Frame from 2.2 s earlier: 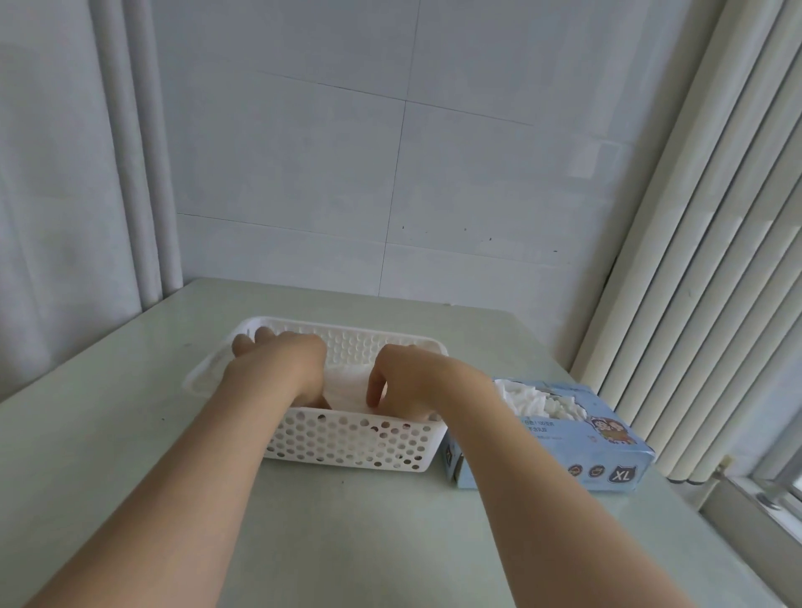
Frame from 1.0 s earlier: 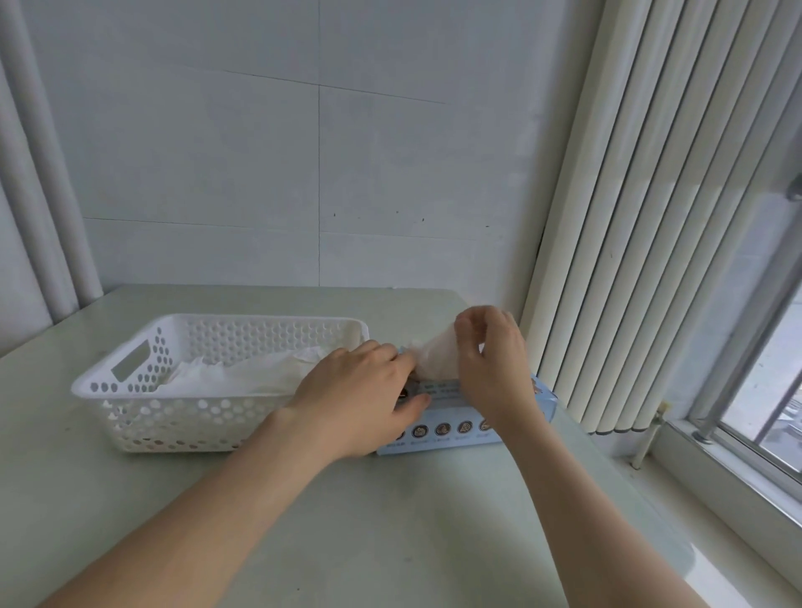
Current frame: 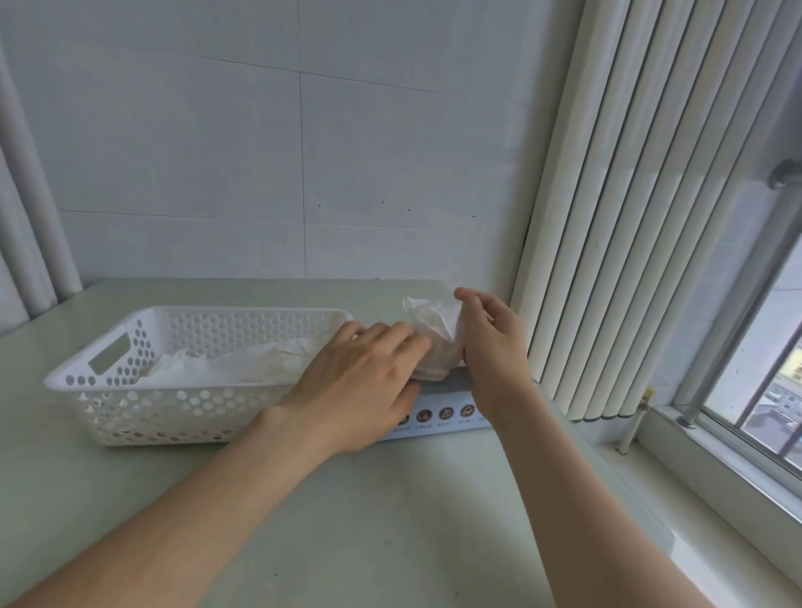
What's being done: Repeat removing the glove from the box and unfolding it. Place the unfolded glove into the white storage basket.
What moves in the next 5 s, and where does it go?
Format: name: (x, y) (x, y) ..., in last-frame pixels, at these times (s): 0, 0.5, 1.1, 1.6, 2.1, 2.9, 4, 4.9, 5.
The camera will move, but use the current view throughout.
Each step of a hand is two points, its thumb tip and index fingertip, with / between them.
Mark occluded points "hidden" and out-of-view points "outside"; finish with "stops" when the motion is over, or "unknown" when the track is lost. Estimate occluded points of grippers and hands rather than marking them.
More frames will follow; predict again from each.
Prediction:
white disposable glove: (437, 333) (423, 336) (474, 285) (411, 354) (369, 340) (356, 342) (269, 301) (224, 361) (245, 369)
left hand: (415, 379)/(417, 351) (420, 397)/(409, 372) (418, 398)/(396, 378) (407, 276)/(395, 257) (333, 245)/(341, 263) (312, 240)/(314, 253) (200, 214)/(201, 235) (190, 328)/(213, 320) (237, 362)/(238, 356)
right hand: (465, 301)/(449, 294) (433, 309)/(460, 345) (534, 258)/(504, 298) (422, 278)/(411, 299) (405, 329)/(409, 288) (430, 321)/(409, 330) (326, 277)/(326, 286) (255, 366)/(265, 345) (267, 374)/(273, 356)

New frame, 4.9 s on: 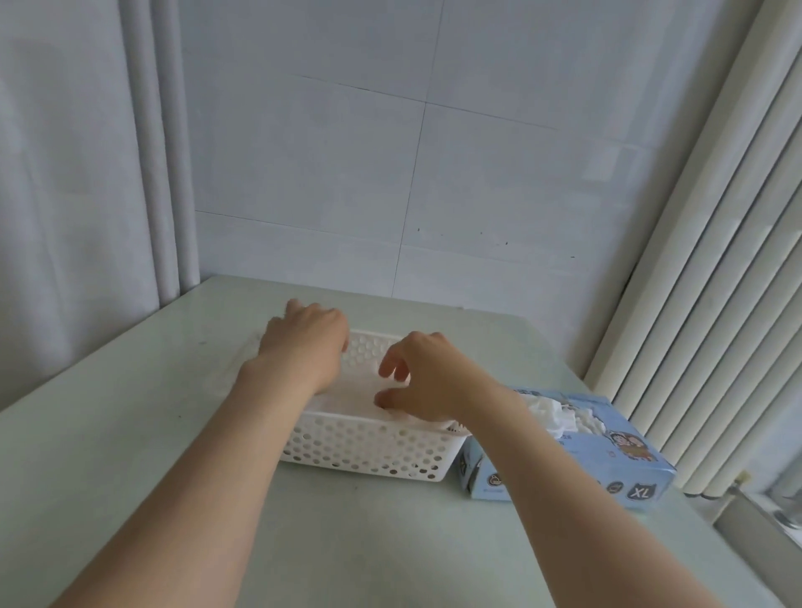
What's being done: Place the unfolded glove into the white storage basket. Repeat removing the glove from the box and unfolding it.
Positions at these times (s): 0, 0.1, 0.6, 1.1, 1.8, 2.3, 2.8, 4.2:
white disposable glove: (352, 389) (373, 401) (362, 396) stops
white disposable glove: hidden hidden (518, 414) (534, 408) (606, 380) (569, 365) (518, 379) (530, 360)
left hand: (318, 347)/(335, 341) (355, 387)/(354, 380) (502, 384)/(508, 384) (522, 425)/(512, 396) (510, 426)/(529, 414) (529, 414)/(518, 367) (506, 335)/(514, 362) (487, 302)/(481, 324)
right hand: (374, 396)/(381, 374) (385, 406)/(387, 386) (530, 387)/(506, 377) (540, 380)/(535, 384) (676, 336)/(654, 339) (619, 335)/(623, 307) (552, 360)/(554, 325) (569, 388)/(563, 357)

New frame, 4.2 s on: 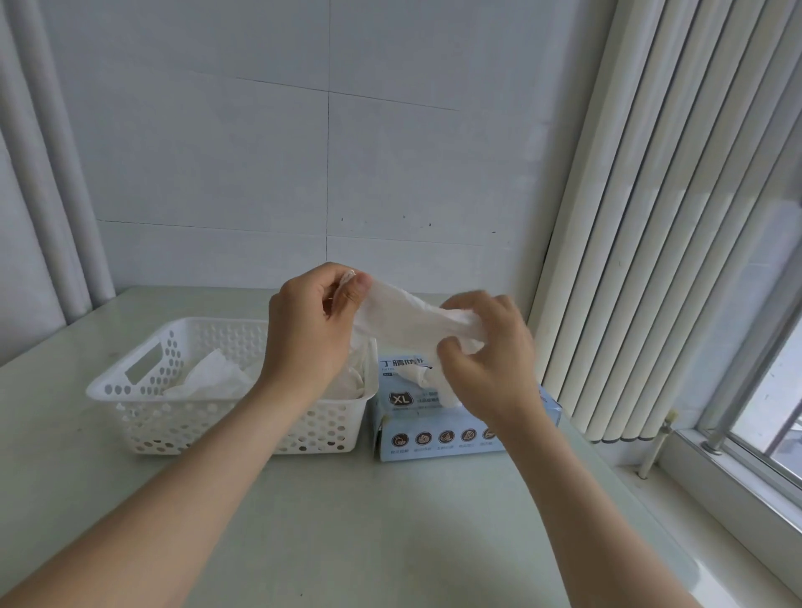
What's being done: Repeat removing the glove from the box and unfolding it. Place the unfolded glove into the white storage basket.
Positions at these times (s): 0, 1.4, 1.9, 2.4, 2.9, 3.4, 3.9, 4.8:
white disposable glove: (407, 322) (254, 358) (239, 367) (281, 374) (260, 373) stops
white disposable glove: hidden hidden hidden hidden hidden (427, 379) (458, 353) (427, 358)
left hand: (363, 273)/(364, 295) (224, 303)/(188, 329) (175, 333)/(170, 329) (288, 388)/(272, 384) (332, 332)/(332, 339) (417, 381)/(409, 379) (420, 379)/(423, 355) (418, 327)/(404, 354)
right hand: (453, 345)/(443, 317) (314, 299)/(316, 303) (293, 335)/(291, 329) (313, 388)/(306, 377) (383, 326)/(364, 324) (446, 376)/(439, 376) (485, 304)/(480, 326) (438, 311)/(435, 310)

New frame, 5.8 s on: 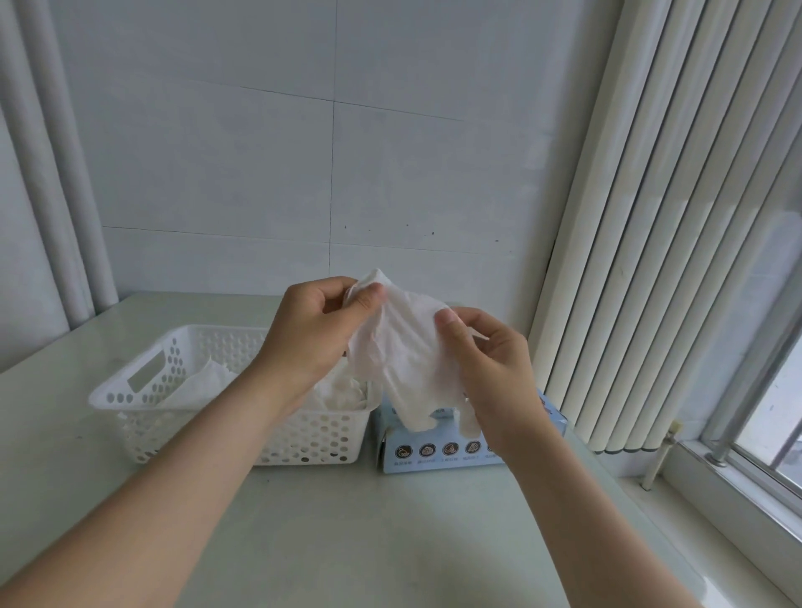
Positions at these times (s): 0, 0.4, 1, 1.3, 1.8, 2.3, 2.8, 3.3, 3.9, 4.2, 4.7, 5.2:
white disposable glove: (403, 351) (355, 322) (292, 311) (257, 329) (267, 297) (281, 338) (246, 374) (227, 381) (265, 387) stops
left hand: (377, 283)/(376, 311) (314, 232)/(321, 258) (275, 256)/(265, 269) (236, 272)/(235, 286) (274, 237)/(265, 249) (259, 289)/(251, 305) (184, 355)/(186, 338) (202, 353)/(226, 346) (262, 350)/(277, 362) (339, 324)/(363, 328) (445, 408)/(414, 407) (451, 418)/(415, 411)
right hand: (443, 317)/(433, 324) (428, 317)/(421, 360) (397, 302)/(407, 329) (350, 296)/(348, 318) (372, 289)/(367, 310) (373, 310)/(376, 329) (328, 343)/(339, 327) (281, 388)/(297, 376) (290, 393)/(293, 363) (403, 337)/(373, 337) (466, 381)/(474, 382) (469, 373)/(463, 381)

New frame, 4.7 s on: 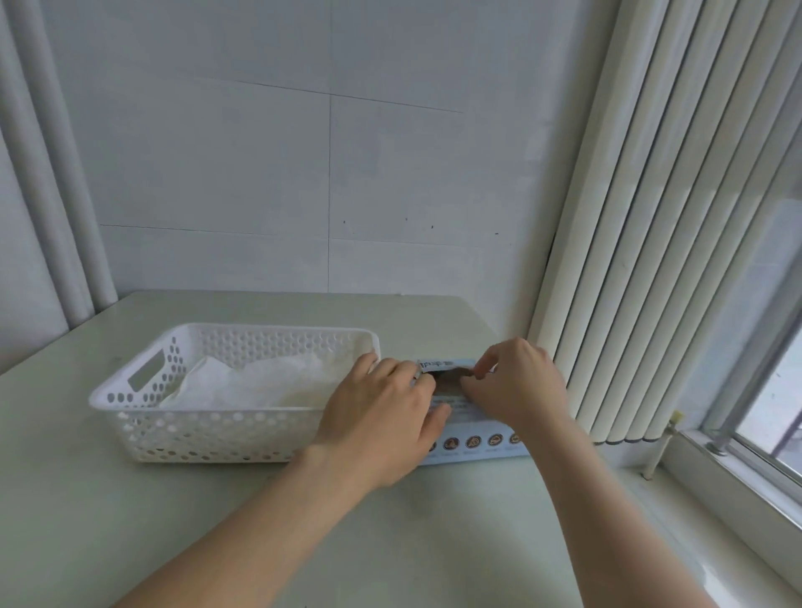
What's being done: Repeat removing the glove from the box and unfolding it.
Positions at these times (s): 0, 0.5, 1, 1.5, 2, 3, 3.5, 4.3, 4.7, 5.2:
white disposable glove: hidden hidden hidden (456, 351) (440, 371) (422, 365) (431, 366) (498, 347) (500, 336) (468, 335)
blue glove box: (470, 422) (470, 422) (470, 425) (465, 426) (455, 426) (455, 426) (455, 426) (478, 426) (488, 429) (452, 428)
left hand: (444, 403)/(413, 402) (450, 413)/(415, 406) (454, 417)/(409, 408) (440, 388)/(428, 383) (437, 361)/(429, 367) (366, 324)/(369, 339) (380, 312)/(385, 325) (460, 420)/(446, 398) (452, 418)/(458, 399) (438, 314)/(420, 301)
right hand: (465, 376)/(473, 377) (469, 368)/(462, 376) (439, 348)/(441, 366) (467, 315)/(466, 329) (437, 334)/(435, 345) (462, 359)/(458, 362) (486, 381)/(458, 330) (545, 305)/(534, 306) (555, 286)/(544, 288) (501, 296)/(480, 293)

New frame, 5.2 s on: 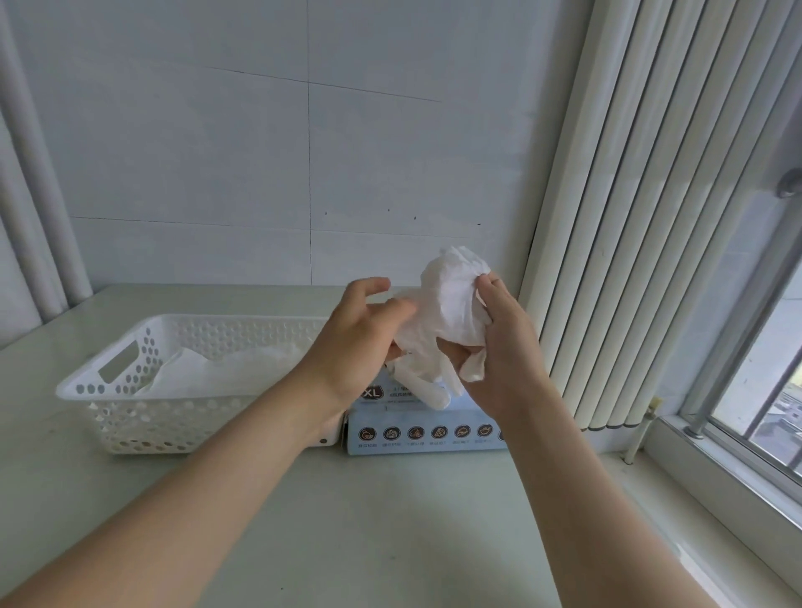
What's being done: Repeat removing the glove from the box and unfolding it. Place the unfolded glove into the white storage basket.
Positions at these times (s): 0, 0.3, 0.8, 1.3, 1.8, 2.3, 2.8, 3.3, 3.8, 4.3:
white disposable glove: (444, 320) (438, 339) (435, 342) (391, 330) (357, 338) (310, 319) (285, 332) (252, 368) (249, 378) (278, 369)
left hand: (412, 298)/(397, 287) (398, 336)/(396, 310) (410, 311)/(420, 338) (343, 259)/(353, 271) (362, 264)/(372, 271) (269, 220)/(289, 228) (220, 250)/(235, 263) (160, 329)/(174, 323) (210, 387)/(218, 359) (253, 346)/(276, 335)
right hand: (476, 281)/(455, 278) (479, 297)/(462, 309) (485, 303)/(447, 288) (443, 327)/(437, 262) (385, 320)/(377, 282) (353, 307)/(349, 308) (332, 312)/(328, 319) (309, 341)/(305, 318) (262, 399)/(283, 364) (301, 326)/(275, 321)

